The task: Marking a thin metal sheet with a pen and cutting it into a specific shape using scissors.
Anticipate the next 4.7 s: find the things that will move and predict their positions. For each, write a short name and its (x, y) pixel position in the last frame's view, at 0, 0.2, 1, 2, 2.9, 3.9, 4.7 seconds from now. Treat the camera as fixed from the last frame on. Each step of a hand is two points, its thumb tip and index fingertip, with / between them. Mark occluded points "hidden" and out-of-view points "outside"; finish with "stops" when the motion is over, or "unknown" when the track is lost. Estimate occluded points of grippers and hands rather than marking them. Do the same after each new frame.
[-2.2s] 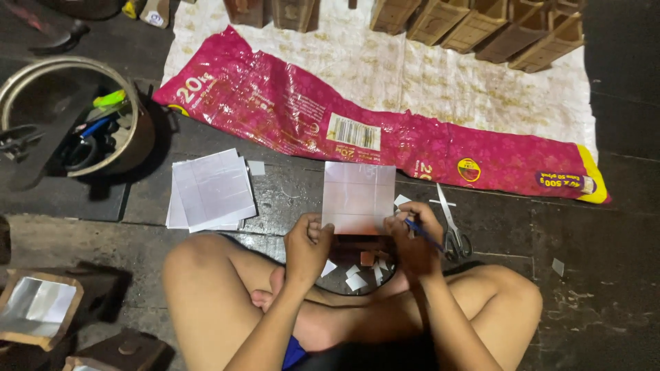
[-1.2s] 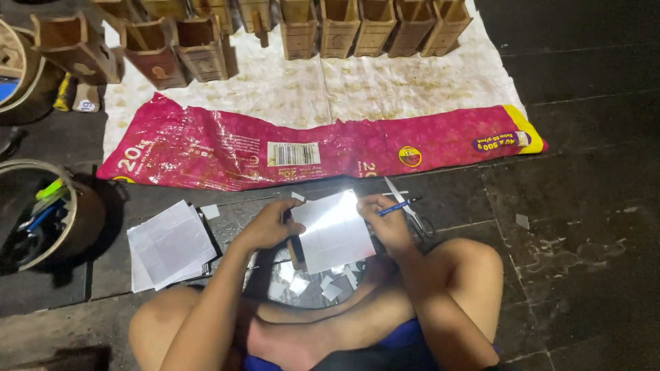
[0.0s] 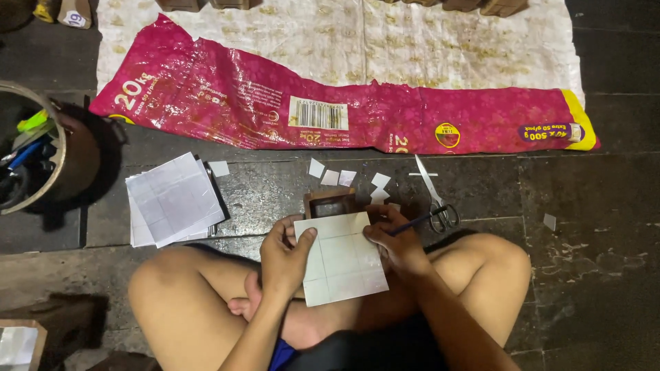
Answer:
blue pen: (412, 224) (412, 224) (395, 214) (391, 214) stops
right hand: (366, 230)/(368, 213) (366, 232)/(365, 214) (369, 218)/(371, 210) (360, 216)/(364, 210) stops

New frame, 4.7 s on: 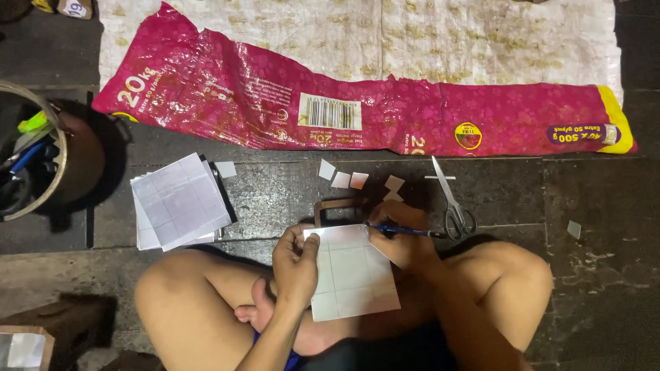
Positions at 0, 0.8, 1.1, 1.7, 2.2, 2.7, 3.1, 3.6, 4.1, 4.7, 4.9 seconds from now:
square thin metal sheet: (351, 272) (354, 271) (355, 271) (353, 272) (354, 270) (355, 270) (355, 269) (355, 268) (355, 266) (351, 247) (350, 225)
blue pen: (404, 230) (410, 227) (411, 226) (410, 225) (389, 230) (366, 228) (364, 228) (364, 231) (397, 225) (438, 242) (430, 238)
left hand: (313, 239)/(314, 228) (315, 241)/(316, 228) (316, 241)/(317, 227) (315, 240)/(315, 228) (316, 237)/(318, 229) (317, 236)/(319, 229) (317, 235)/(321, 227) (317, 235)/(321, 227) (317, 234)/(320, 224) (314, 221)/(315, 205) (311, 205)/(308, 190)
right hand: (371, 234)/(377, 228) (377, 230)/(382, 223) (376, 230)/(383, 223) (378, 230)/(383, 222) (350, 227)/(356, 221) (337, 235)/(336, 229) (331, 235)/(333, 228) (331, 238)/(332, 232) (359, 222)/(358, 216) (389, 243)/(395, 229) (381, 238)/(383, 241)

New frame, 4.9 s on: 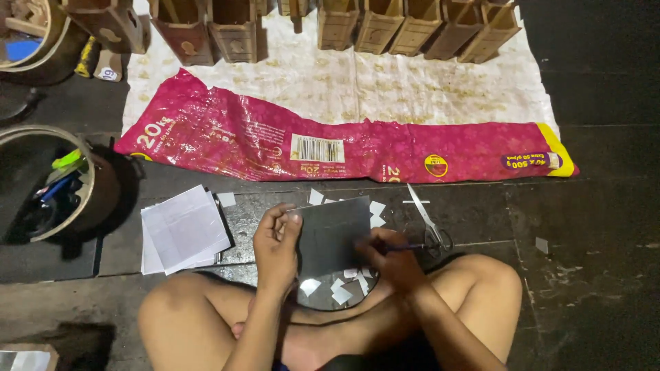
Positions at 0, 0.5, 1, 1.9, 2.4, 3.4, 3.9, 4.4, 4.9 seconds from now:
square thin metal sheet: (332, 237) (329, 213) (329, 213) (333, 213) (333, 213) (329, 211) stops
blue pen: (404, 246) (399, 231) (401, 232) (403, 235) (406, 236) (395, 252) stops
left hand: (296, 217)/(294, 205) (308, 243)/(302, 231) (307, 245)/(304, 238) stops
right hand: (361, 250)/(364, 253) (351, 239)/(356, 231) (353, 238)/(359, 230) (359, 239)/(364, 229) (364, 241)/(368, 229) (360, 247)/(362, 242) stops

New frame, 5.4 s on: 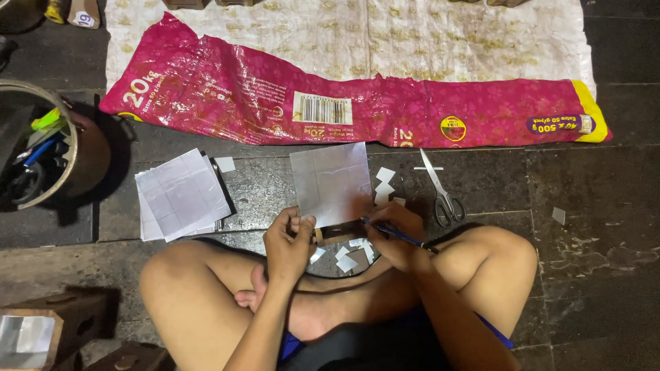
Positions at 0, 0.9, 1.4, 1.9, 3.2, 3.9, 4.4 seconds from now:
blue pen: (400, 235) (400, 230) (413, 224) (424, 221) (356, 236) stops
right hand: (366, 226)/(368, 227) (367, 224)/(368, 223) (374, 217)/(378, 214) (382, 204)/(391, 207) (324, 226)/(323, 235) stops

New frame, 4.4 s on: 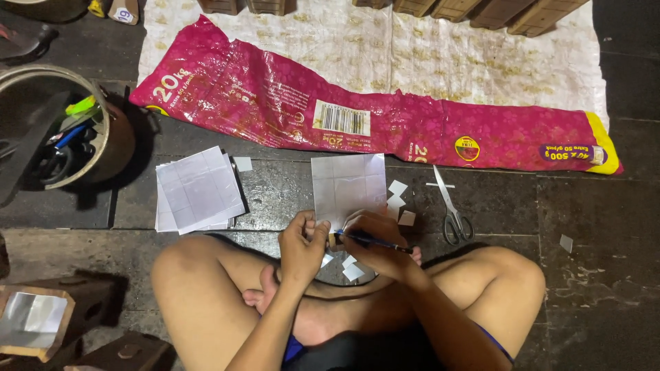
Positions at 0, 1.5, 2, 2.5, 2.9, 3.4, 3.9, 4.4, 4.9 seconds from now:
square thin metal sheet: (350, 192) (312, 237) (296, 236) (308, 236) (296, 233) (301, 243) (316, 249) (320, 235) (277, 236)
blue pen: (375, 242) (402, 282) (402, 282) (402, 282) (402, 282) (402, 282) (402, 282) (402, 282) hidden
dark-handled scissors: hidden (405, 296) (405, 296) (405, 296) (405, 296) (405, 296) (387, 250) (387, 242) (420, 238)
left hand: (321, 225)/(321, 219) (289, 297)/(278, 276) (275, 301)/(267, 283) (286, 300)/(279, 283) (278, 302)/(272, 283) (287, 308)/(252, 268) (281, 291)/(281, 303) (323, 298)/(313, 252) (277, 288)/(293, 298)
right hand: (340, 235)/(342, 240) (331, 362)/(324, 355) outside outside outside (389, 355)/(385, 341) (392, 254)/(402, 241) (403, 254)/(402, 241) (433, 242)/(437, 230)

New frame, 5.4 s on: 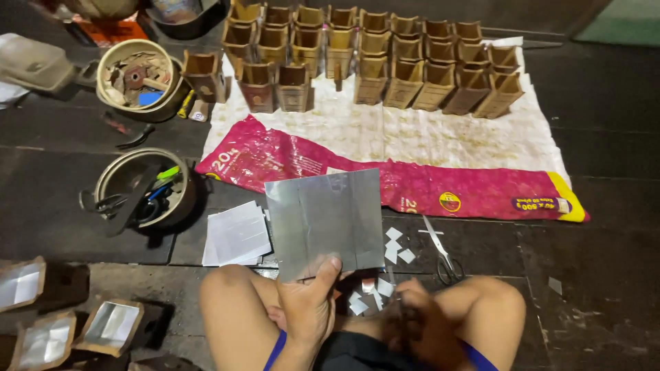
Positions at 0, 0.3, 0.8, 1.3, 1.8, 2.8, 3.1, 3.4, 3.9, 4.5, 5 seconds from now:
square thin metal sheet: (325, 225) (347, 232) (359, 231) (360, 231) (357, 227) (360, 229) (359, 229) (361, 229) (359, 228) (356, 228) (332, 217)
dark-handled scissors: (400, 306) (389, 309) (395, 298) (399, 297) (398, 297) (401, 296) (401, 295) (402, 293) (399, 294) (396, 294) (398, 321)
left hand: (334, 264)/(322, 241) (349, 270)/(345, 267) (363, 271)/(366, 272) (364, 268)/(366, 266) (363, 265)/(365, 265) (366, 268)/(369, 266) (368, 267)/(370, 264) (370, 267)/(370, 261) (368, 267)/(372, 266) (363, 267)/(356, 256) (344, 262)/(348, 253)
right hand: (410, 306)/(400, 298) (378, 325)/(384, 325) (383, 311)/(387, 315) (386, 323)/(388, 314) (384, 325)/(390, 320) (392, 322)/(393, 320) (391, 321)/(395, 318) (393, 320)/(394, 316) (384, 319)/(398, 319) (381, 319)/(391, 321) (415, 321)/(429, 329)

